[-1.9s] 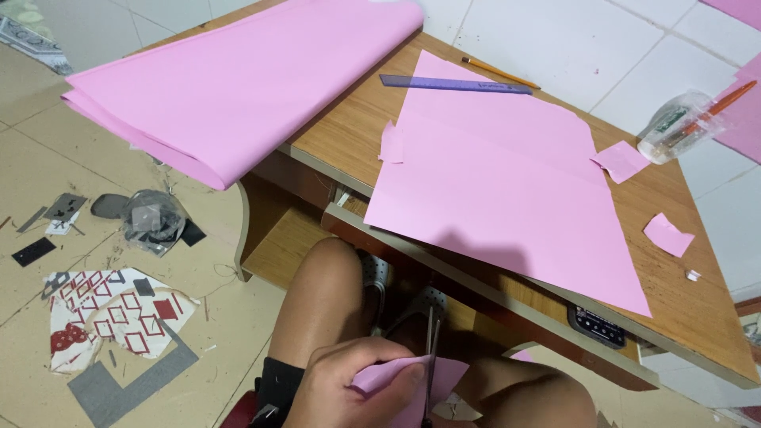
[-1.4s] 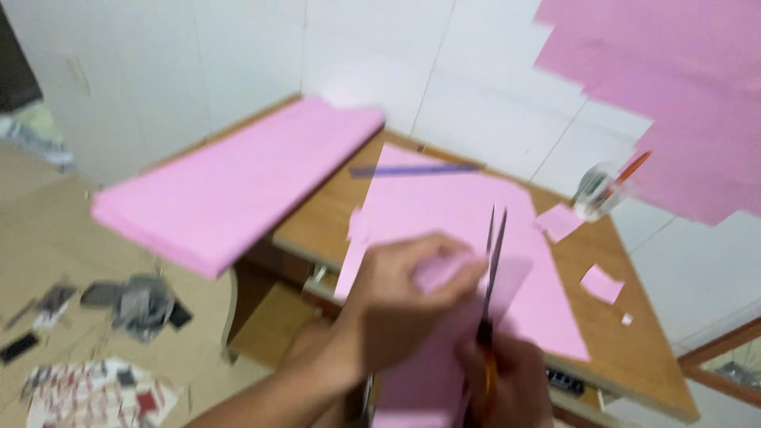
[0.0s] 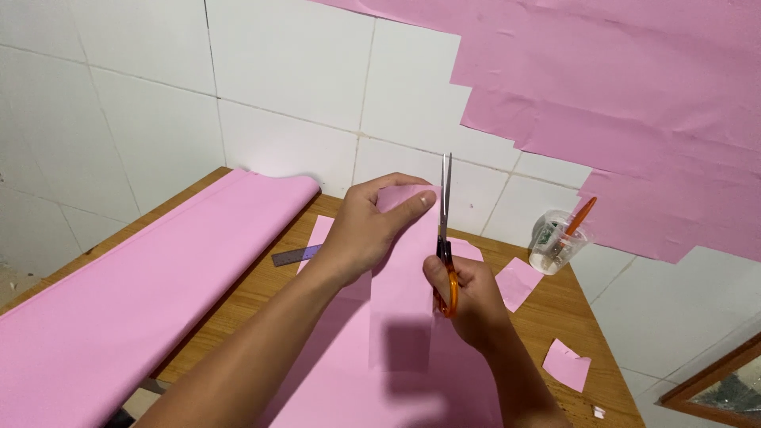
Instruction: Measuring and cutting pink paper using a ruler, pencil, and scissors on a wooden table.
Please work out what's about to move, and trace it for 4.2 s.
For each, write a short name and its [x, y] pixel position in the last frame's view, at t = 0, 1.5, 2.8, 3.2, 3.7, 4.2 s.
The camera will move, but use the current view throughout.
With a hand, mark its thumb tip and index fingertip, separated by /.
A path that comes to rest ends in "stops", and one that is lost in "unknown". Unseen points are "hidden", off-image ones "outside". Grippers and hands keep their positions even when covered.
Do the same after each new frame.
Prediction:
left hand: [434, 193]/[434, 200] [433, 190]/[440, 198] [432, 190]/[437, 201] [434, 189]/[440, 200] [426, 189]/[430, 197] [366, 199]/[373, 197]
right hand: [427, 260]/[443, 300] [424, 275]/[455, 310] [421, 274]/[450, 313] [420, 273]/[454, 309] [434, 259]/[450, 303] [426, 272]/[420, 290]

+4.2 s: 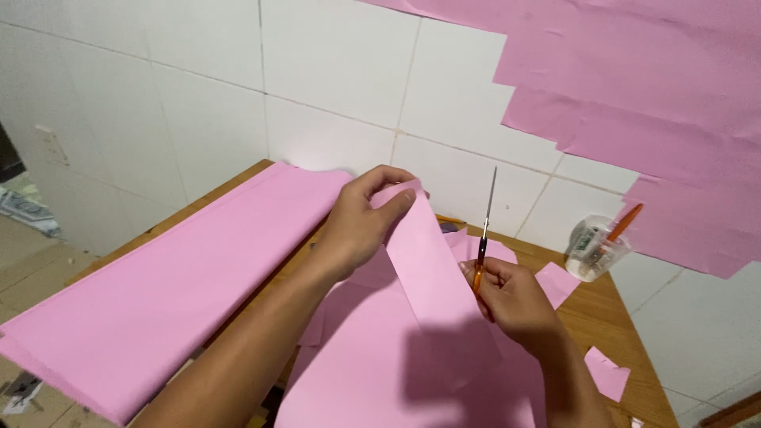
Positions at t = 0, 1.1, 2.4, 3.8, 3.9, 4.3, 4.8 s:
orange-handled scissors: [483, 244] [476, 282] [486, 276] [484, 277] [487, 285] [473, 291] [469, 285]
long pink paper strip: [438, 279] [391, 317] [398, 302] [395, 289] [376, 262] [392, 321] [388, 308]
left hand: [410, 190]/[417, 189] [343, 266]/[373, 269] [319, 276]/[338, 269] [316, 281]/[319, 276] [306, 276]/[311, 278] [450, 365]/[449, 382] [421, 366]/[420, 365]
right hand: [462, 266]/[455, 285] [491, 300]/[501, 308] [503, 295]/[505, 299] [494, 297]/[494, 296] [498, 297]/[499, 300] [488, 305]/[484, 308] [643, 212]/[639, 223]

